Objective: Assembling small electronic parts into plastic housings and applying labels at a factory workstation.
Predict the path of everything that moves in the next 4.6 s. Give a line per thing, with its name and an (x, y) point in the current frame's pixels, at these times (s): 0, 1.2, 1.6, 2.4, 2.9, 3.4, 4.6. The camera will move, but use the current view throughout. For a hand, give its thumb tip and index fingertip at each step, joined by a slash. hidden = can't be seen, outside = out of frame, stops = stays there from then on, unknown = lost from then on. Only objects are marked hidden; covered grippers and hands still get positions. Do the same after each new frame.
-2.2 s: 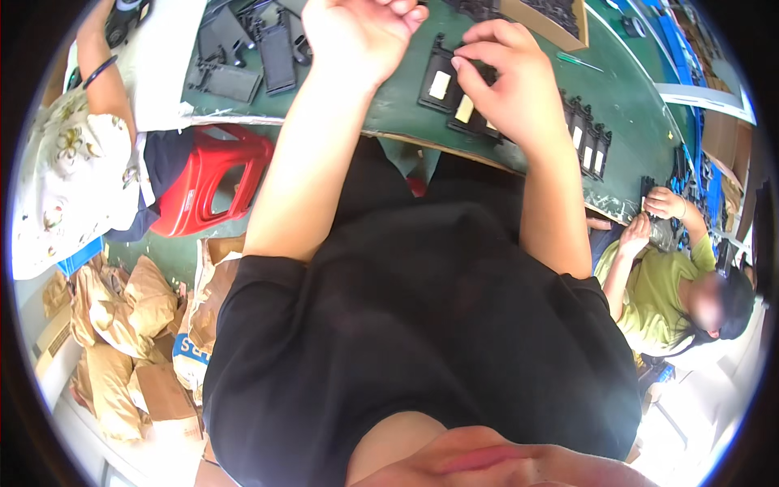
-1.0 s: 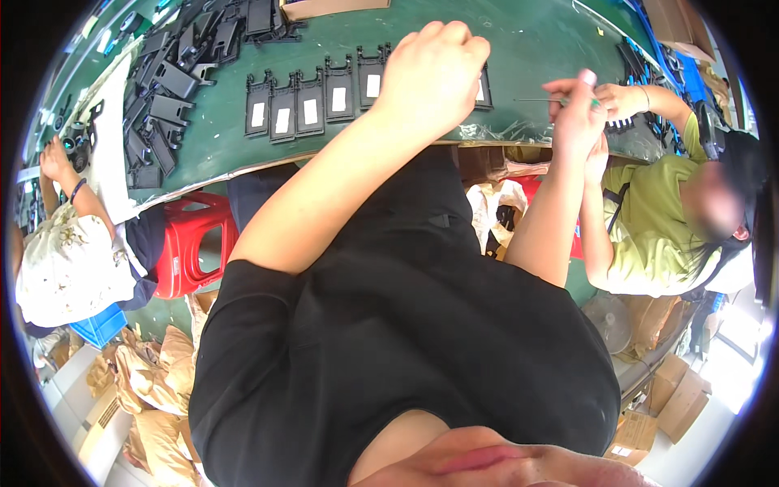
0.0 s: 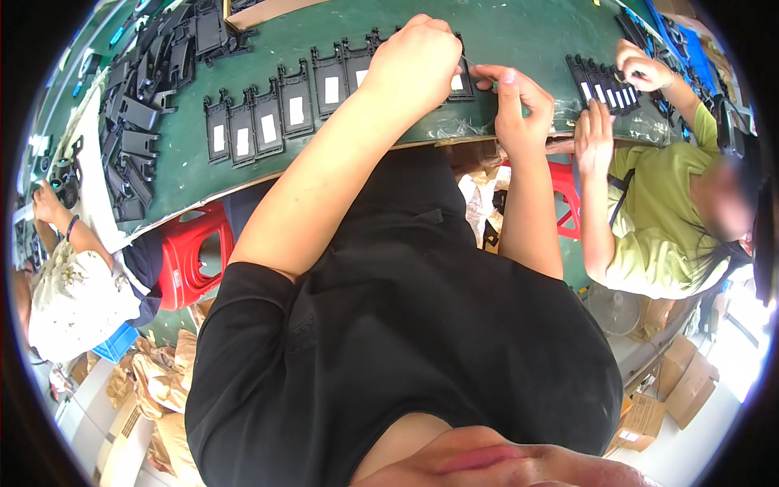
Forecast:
green-handled pick tool: (499, 85) (501, 89) (501, 87) (509, 69) (507, 68) (507, 69) (492, 79)
black plastic housing with white label: (460, 78) (459, 77) (459, 77) (457, 75) (457, 75) hidden (540, 52)
left hand: (448, 70)/(441, 57) (452, 69)/(444, 55) (461, 62)/(447, 57) (452, 68)/(443, 11) (453, 67)/(442, 27) unknown
right hand: (500, 67)/(482, 69) (504, 67)/(484, 71) (504, 64)/(484, 68) (480, 56)/(471, 57) (480, 56)/(470, 58) (480, 53)/(470, 58) (479, 65)/(467, 66)

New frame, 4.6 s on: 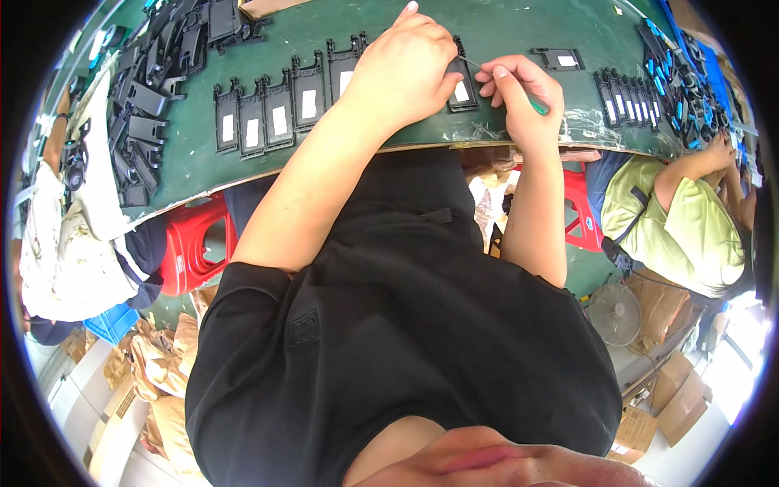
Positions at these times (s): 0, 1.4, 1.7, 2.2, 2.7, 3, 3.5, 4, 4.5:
green-handled pick tool: (511, 84) (507, 85) (507, 86) (504, 73) (533, 88) (533, 68) (484, 76) stops
black plastic housing with white label: (460, 83) (461, 85) (460, 85) (458, 83) (580, 9) stops
black plastic housing with white label: hidden hidden hidden hidden (418, 67) (427, 70) (435, 75) stops
left hand: (458, 79)/(450, 64) (456, 72)/(454, 46) (456, 75)/(451, 48) (455, 74)/(452, 48) (414, 56)/(419, 26) (420, 70)/(415, 39) (429, 77)/(412, 65) (428, 69)/(409, 54) (431, 76)/(411, 65)
right hand: (498, 67)/(486, 67) (484, 65)/(473, 68) (484, 66)/(472, 69) (478, 59)/(466, 67) (506, 70)/(493, 74) (512, 47)/(510, 41) (462, 57)/(452, 63) stops

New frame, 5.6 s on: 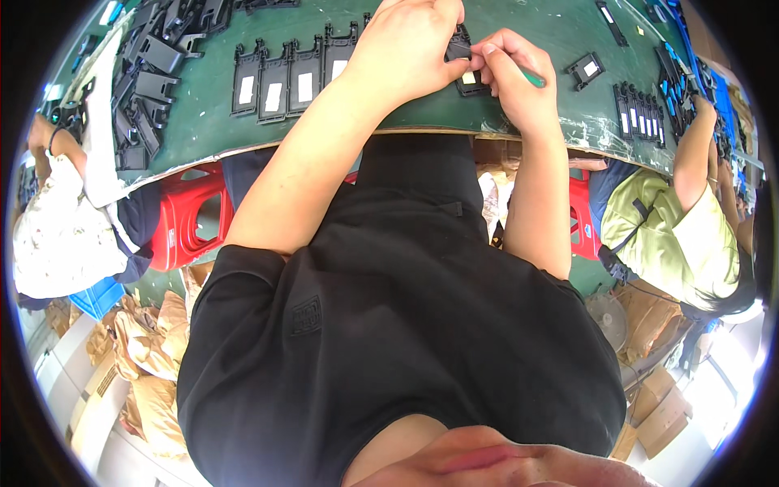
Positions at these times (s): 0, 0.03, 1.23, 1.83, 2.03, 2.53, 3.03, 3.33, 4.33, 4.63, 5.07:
green-handled pick tool: (511, 66) (512, 65) (507, 67) (493, 69) (493, 69) (496, 63) (496, 68) (493, 67) (486, 47) (494, 63) (517, 65)
black plastic housing with white label: (467, 68) (468, 68) (604, 29) stops
black plastic housing with white label: hidden hidden (440, 76) (439, 75) (440, 75) (438, 76) (439, 77) (441, 77) (443, 77) (439, 71) (559, 32)
left hand: (468, 58)/(454, 24) (468, 58)/(454, 24) (441, 68)/(424, 45) (440, 60)/(419, 45) (440, 66)/(419, 51) (441, 65)/(419, 52) (443, 60)/(427, 30) (440, 59)/(423, 26) (444, 62)/(419, 29) (403, 38)/(420, 18) (388, 47)/(391, 18)
right hand: (486, 45)/(473, 53) (485, 44)/(472, 53) (490, 42)/(471, 46) (481, 49)/(464, 52) (481, 49)/(464, 53) (481, 45)/(461, 48) (477, 49)/(457, 53) (468, 45)/(452, 52) (455, 37)/(441, 50) (472, 51)/(455, 59) (507, 45)/(493, 42)

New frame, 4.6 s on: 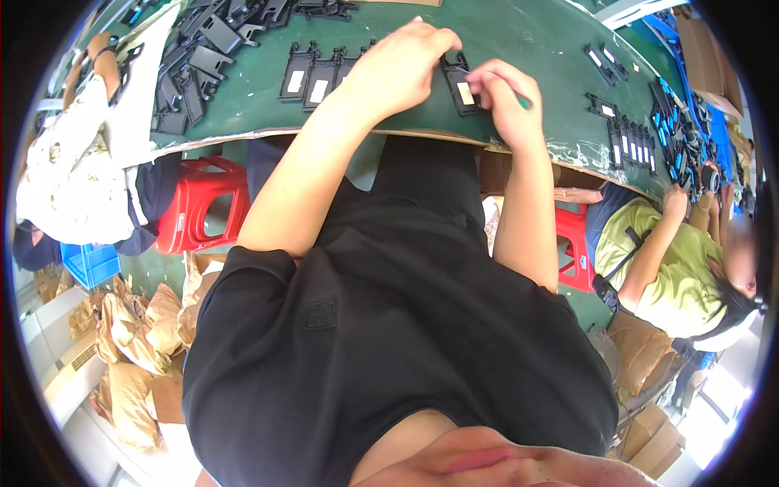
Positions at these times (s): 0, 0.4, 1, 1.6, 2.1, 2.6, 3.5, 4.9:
green-handled pick tool: (504, 89) (522, 90) (479, 90) (480, 88) (483, 85) (483, 87) (479, 85) (511, 85)
black plastic housing with white label: (461, 85) (556, 58) stops
black plastic housing with white label: hidden (417, 71) (440, 86) (439, 86) (440, 86) (439, 87) (439, 87) (533, 61)
left hand: (433, 61)/(448, 46) (419, 68)/(424, 44) (435, 85)/(419, 69) (435, 79)/(420, 68) (436, 79)/(425, 49) (435, 79)/(423, 49) (439, 79)/(422, 52) (413, 89)/(411, 62)
right hand: (487, 78)/(472, 83) (516, 73)/(505, 71) (466, 73)/(455, 75) (467, 72)/(457, 73) (471, 69)/(457, 71) (466, 69)/(454, 73) (459, 68)/(447, 74) (499, 67)/(488, 63)

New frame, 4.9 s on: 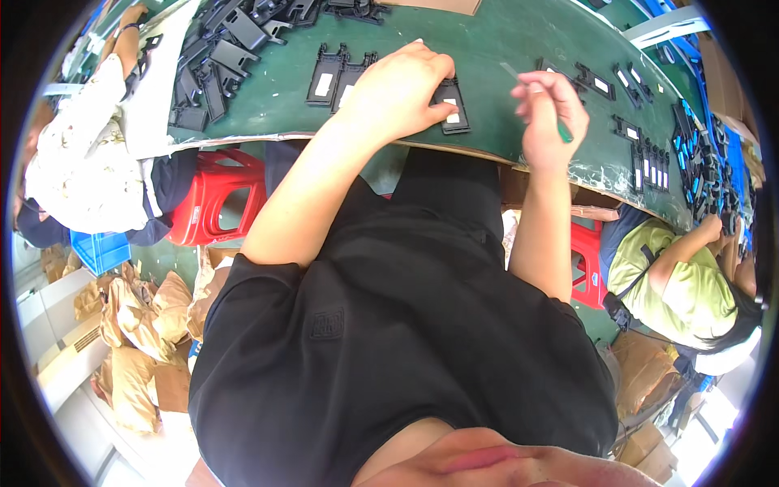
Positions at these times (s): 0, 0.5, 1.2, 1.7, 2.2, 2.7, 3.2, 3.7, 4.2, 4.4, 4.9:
green-handled pick tool: (543, 105) (510, 112) (505, 115) (505, 114) (506, 111) (501, 109) (504, 108) (504, 107) (492, 106) (497, 92) (511, 116)
left hand: (444, 100)/(444, 72) (446, 87)/(443, 82) (443, 86)/(439, 84) (443, 88)/(437, 85) (445, 92)/(441, 84) (449, 96)/(440, 98) (448, 94)/(448, 60) (447, 100)/(448, 59) (447, 96)/(443, 65) (448, 95)/(444, 71) (313, 66)/(289, 53)
right hand: (533, 85)/(522, 80) (497, 94)/(482, 96) (489, 99)/(478, 102) (491, 95)/(478, 97) (493, 93)/(480, 95) (492, 93)/(476, 95) (483, 91)/(470, 94) (483, 90)/(470, 93) (473, 94)/(458, 98) (476, 87)/(464, 96) (487, 95)/(472, 95)

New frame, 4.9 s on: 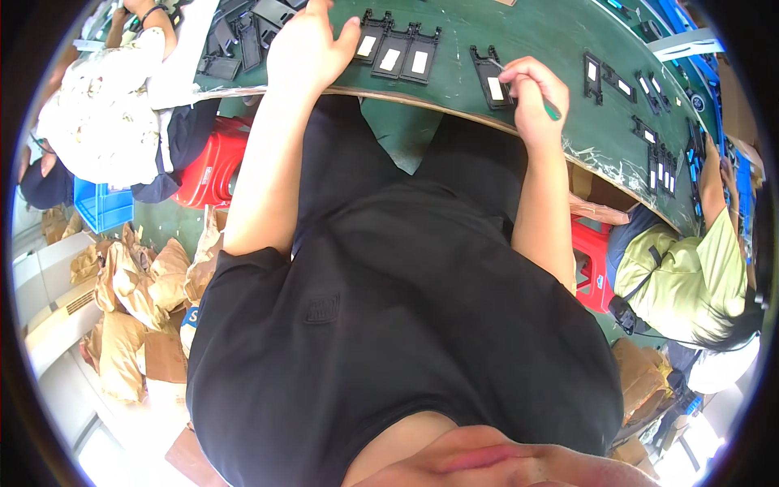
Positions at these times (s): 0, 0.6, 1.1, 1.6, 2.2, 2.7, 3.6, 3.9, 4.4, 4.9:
green-handled pick tool: (538, 97) (548, 86) (534, 83) (530, 83) (532, 81) (535, 81) (535, 75) (534, 75) (533, 68) (525, 52)
black plastic housing with white label: (492, 80) (572, 54) stops
black plastic housing with white label: (420, 56) (420, 56) (490, 70) stops
black plastic housing with white label: (392, 52) (457, 64) (461, 84) stops
black plastic housing with white label: (370, 39) (428, 51) hidden hidden hidden hidden hidden hidden hidden hidden
left hand: (353, 29)/(330, 16) (421, 53)/(417, 34) (487, 63)/(487, 40) (489, 68)/(480, 55) (488, 67)/(478, 58) (488, 66)/(478, 58) (484, 63)/(480, 32) stops
right hand: (517, 76)/(503, 75) (540, 64)/(529, 56) (524, 61)/(509, 63) (521, 62)/(507, 61) (522, 61)/(506, 60) (523, 63)/(507, 63) (515, 63)/(507, 66) (515, 58)/(504, 58) (512, 56)/(502, 63) (501, 45)/(501, 60)

